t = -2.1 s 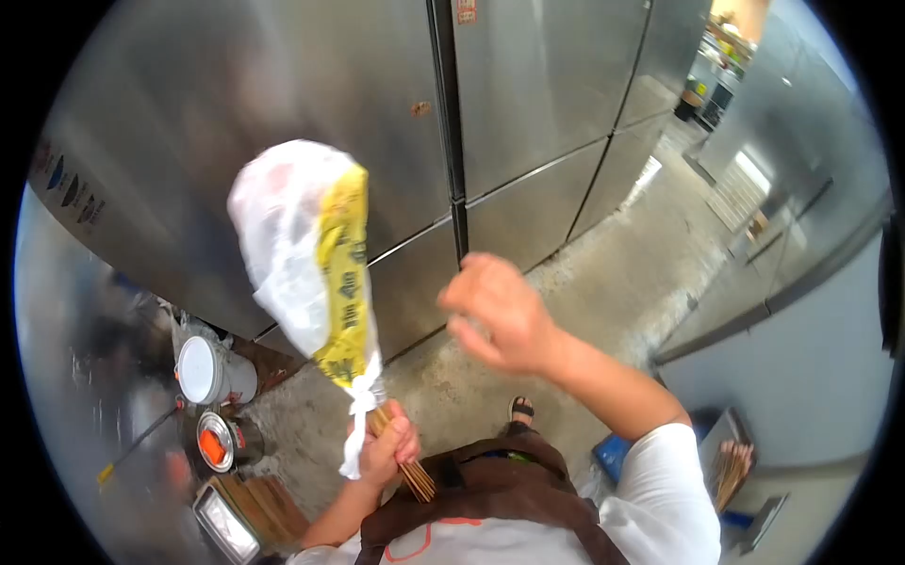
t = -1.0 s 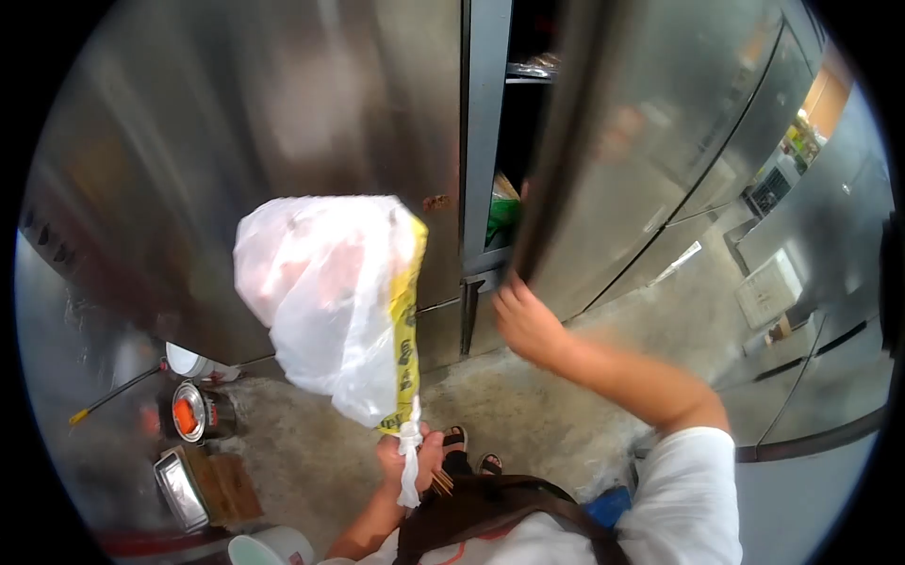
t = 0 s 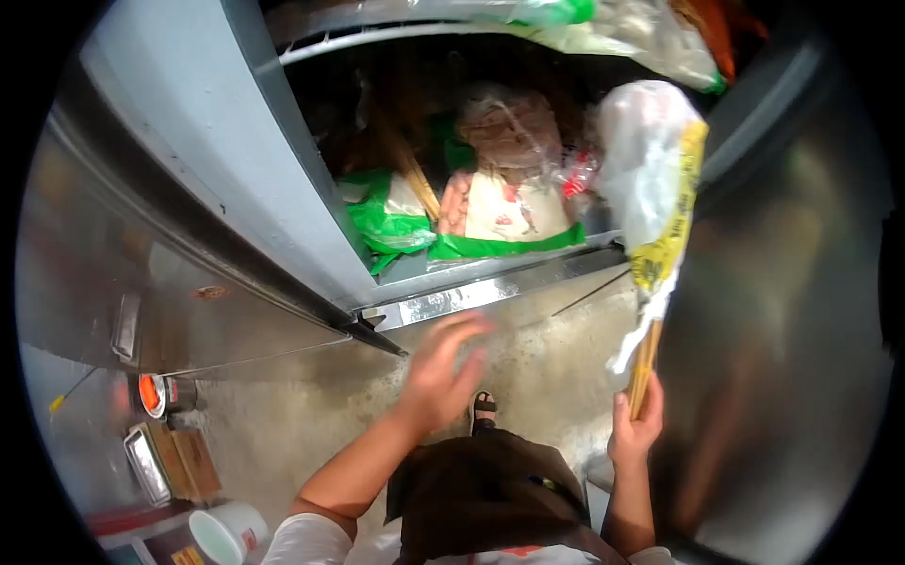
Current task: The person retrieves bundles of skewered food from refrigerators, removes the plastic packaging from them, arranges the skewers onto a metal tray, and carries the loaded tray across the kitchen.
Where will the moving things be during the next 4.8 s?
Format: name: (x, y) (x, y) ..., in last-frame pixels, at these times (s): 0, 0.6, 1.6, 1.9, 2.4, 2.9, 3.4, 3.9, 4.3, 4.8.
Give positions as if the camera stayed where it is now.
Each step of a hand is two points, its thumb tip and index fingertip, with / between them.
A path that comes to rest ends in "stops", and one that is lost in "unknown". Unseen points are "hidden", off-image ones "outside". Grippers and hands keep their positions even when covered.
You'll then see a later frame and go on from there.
skewer bundle in white and yellow bag: (653, 219) (597, 83) hidden hidden hidden hidden hidden hidden hidden hidden
steel refrigerator door with small brown sticker: (141, 290) (141, 290) (211, 287) (208, 293) (155, 280) (138, 457) (137, 525) (135, 481) (117, 450) (117, 450)
left hand: (479, 356)/(482, 321) (193, 327)/(159, 315) (219, 286)/(178, 279) (221, 285)/(175, 286) (221, 265)/(153, 272) (235, 505)/(203, 546) unknown
right hand: (622, 396)/(649, 370) (617, 180)/(630, 163) (575, 81)/(577, 59) (578, 85)/(578, 63) (597, 100)/(606, 89) (580, 255)/(583, 228) (348, 366)/(339, 361) (164, 306)/(168, 283) (164, 302)/(168, 270) (158, 280)/(166, 254)

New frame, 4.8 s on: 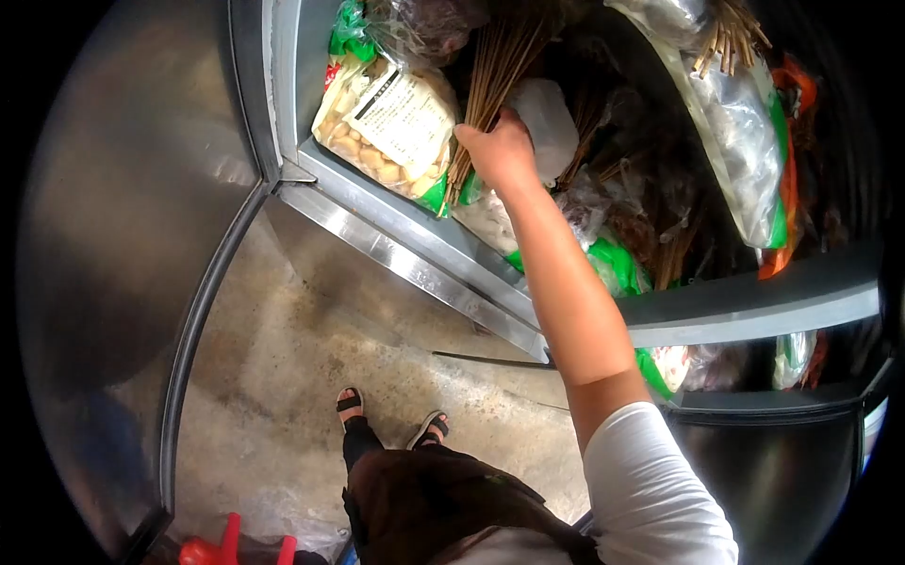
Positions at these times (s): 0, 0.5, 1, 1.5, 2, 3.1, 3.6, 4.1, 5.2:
white food skewers in clear bag: (588, 141) (588, 141) (588, 141) (588, 141) (590, 116) (613, 124) (616, 193) (547, 309) (528, 324)
right hand: (461, 130)/(489, 120) (520, 148)/(535, 128) (482, 149)/(501, 122) (483, 152)/(503, 121) (584, 128)/(588, 136) (593, 135)/(591, 144) (561, 305)/(562, 306) (531, 451)/(538, 432) (536, 450)/(523, 444)

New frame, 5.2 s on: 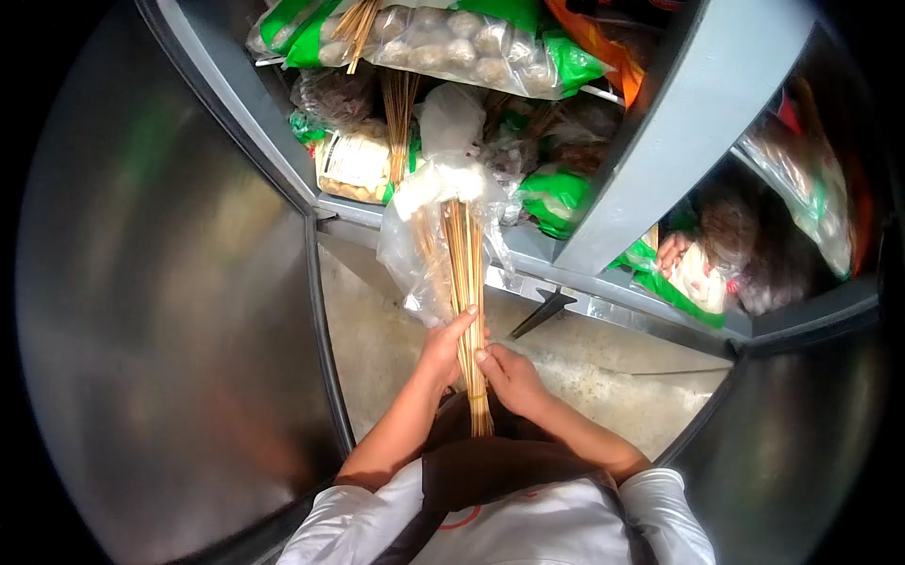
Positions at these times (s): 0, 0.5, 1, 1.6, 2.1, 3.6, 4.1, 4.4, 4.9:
white food skewers in clear bag: (452, 254) (455, 260) (459, 268) (457, 263) (442, 268) (450, 283) (445, 282) (435, 280) (427, 284)
left hand: (472, 308)/(478, 313) (473, 310)/(477, 301) (466, 306)/(471, 302) (452, 306)/(455, 311) (430, 333)/(431, 334) (454, 345)/(457, 309) (419, 330)/(407, 343) (377, 306)/(380, 333) (395, 308)/(403, 311)
right hand: (479, 358)/(484, 361) (473, 298)/(480, 305) (474, 296)/(480, 306) (501, 281)/(518, 272) (467, 378)/(477, 376) (453, 334)/(453, 312) (505, 270)/(507, 282) (510, 258)/(503, 255) (451, 312)/(443, 293)

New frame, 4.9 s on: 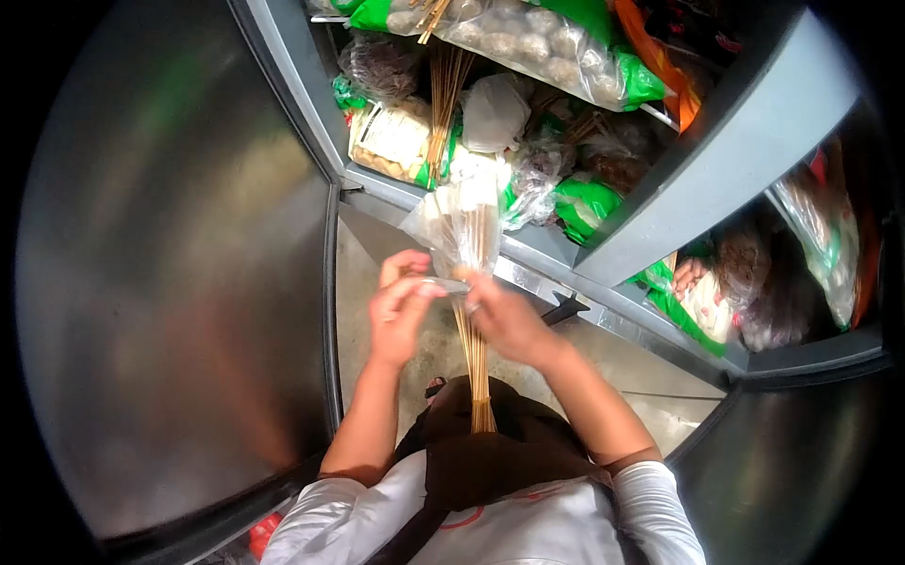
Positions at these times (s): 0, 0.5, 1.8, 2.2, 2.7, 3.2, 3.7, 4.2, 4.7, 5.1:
white food skewers in clear bag: (464, 268) (465, 256) (458, 260) (458, 256) (449, 252) (452, 247) (450, 270) (444, 263) (453, 248) (512, 233)
left hand: (427, 288)/(433, 292) (474, 288)/(482, 270) (462, 293)/(463, 288) (445, 286)/(446, 280) (445, 274)/(441, 266) (444, 284)/(434, 270) (466, 320)/(452, 309) (441, 338)/(437, 308) (383, 302)/(385, 280) (362, 282)/(365, 266)
right hand: (478, 301)/(472, 280) (500, 279)/(489, 268) (500, 314)/(495, 300) (465, 267)/(454, 257) (462, 266)/(452, 265) (480, 262)/(481, 253) (452, 425)/(448, 401) (452, 424)/(453, 413) (486, 403)/(483, 391) (530, 395)/(529, 383)

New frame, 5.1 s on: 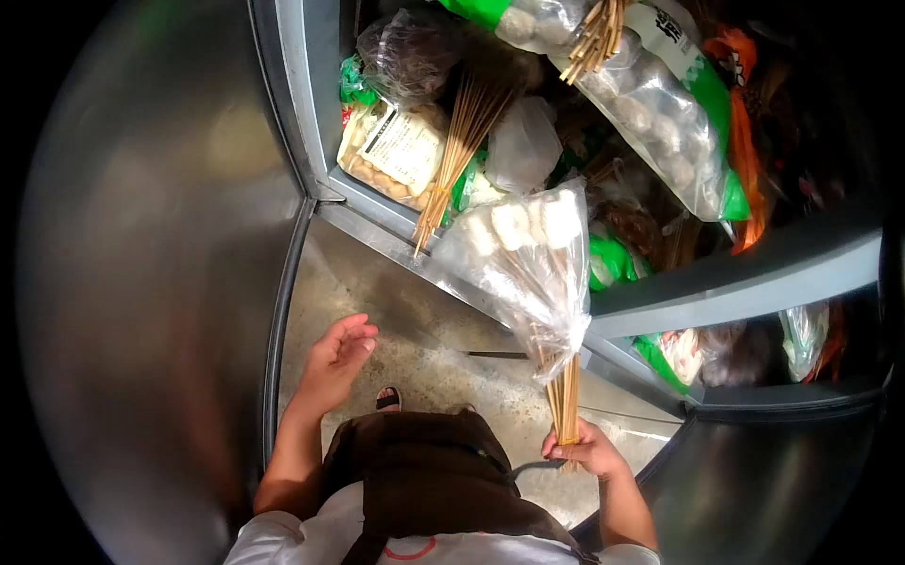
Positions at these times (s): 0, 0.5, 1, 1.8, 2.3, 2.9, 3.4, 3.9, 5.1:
white food skewers in clear bag: (534, 290) (606, 186) hidden hidden hidden hidden hidden hidden hidden
bundle of dark food skewers: (474, 120) (474, 120) (474, 120) (518, 107) (497, 75) (500, 109) stops
reddish meat skewers in clear bag: outside outside outside outside outside outside outside outside (538, 543)
left hand: (369, 345)/(368, 321) (409, 343)/(404, 319) (416, 353)/(409, 330) (396, 358)/(388, 334) (415, 365)/(408, 342) (440, 374)/(429, 343) (415, 360)/(403, 327) (285, 351)/(280, 311) (362, 533)/(373, 545)
right hand: (551, 457)/(549, 445) (578, 265)/(575, 255) (511, 157)/(530, 148) (495, 151)/(503, 141) (467, 113)/(506, 87) (449, 33)/(461, 34) (391, 161)/(393, 100) unknown

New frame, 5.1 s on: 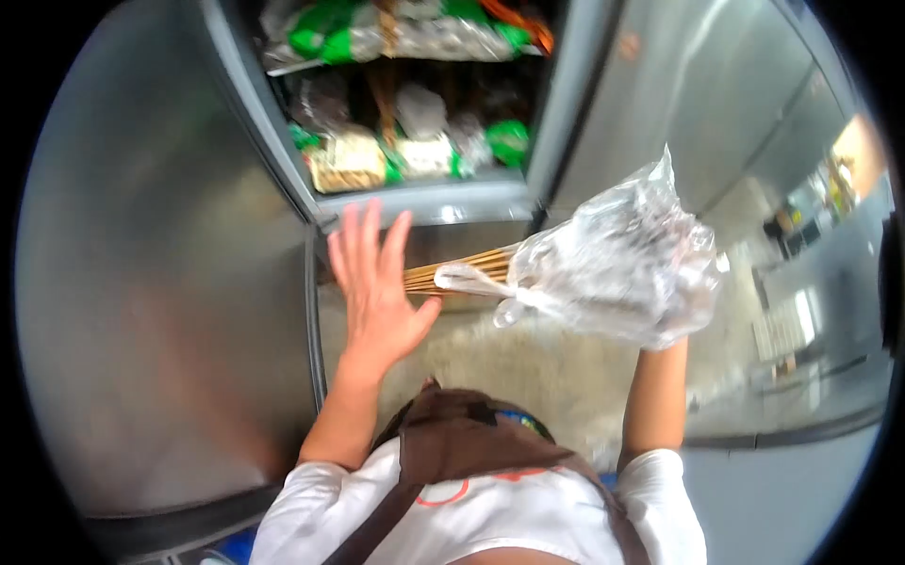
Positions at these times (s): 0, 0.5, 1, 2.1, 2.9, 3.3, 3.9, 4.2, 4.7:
reddish meat skewers in clear bag: (580, 275) (669, 294) (660, 315) (572, 282) (583, 295) (586, 300) (575, 314) stops
left hand: (429, 294)/(411, 227) (620, 380)/(603, 366) (601, 374)/(585, 369) (562, 350)/(560, 359) (559, 369)/(555, 378) (568, 376)/(558, 374) (561, 366)/(559, 365) stops
right hand: (684, 238)/(661, 214) (686, 368)/(673, 369) (645, 377)/(638, 388) (669, 353)/(665, 353) (610, 341)/(611, 322) (586, 332)/(578, 327) (579, 345)/(571, 337) (581, 348)/(571, 345) (580, 348)/(573, 349)

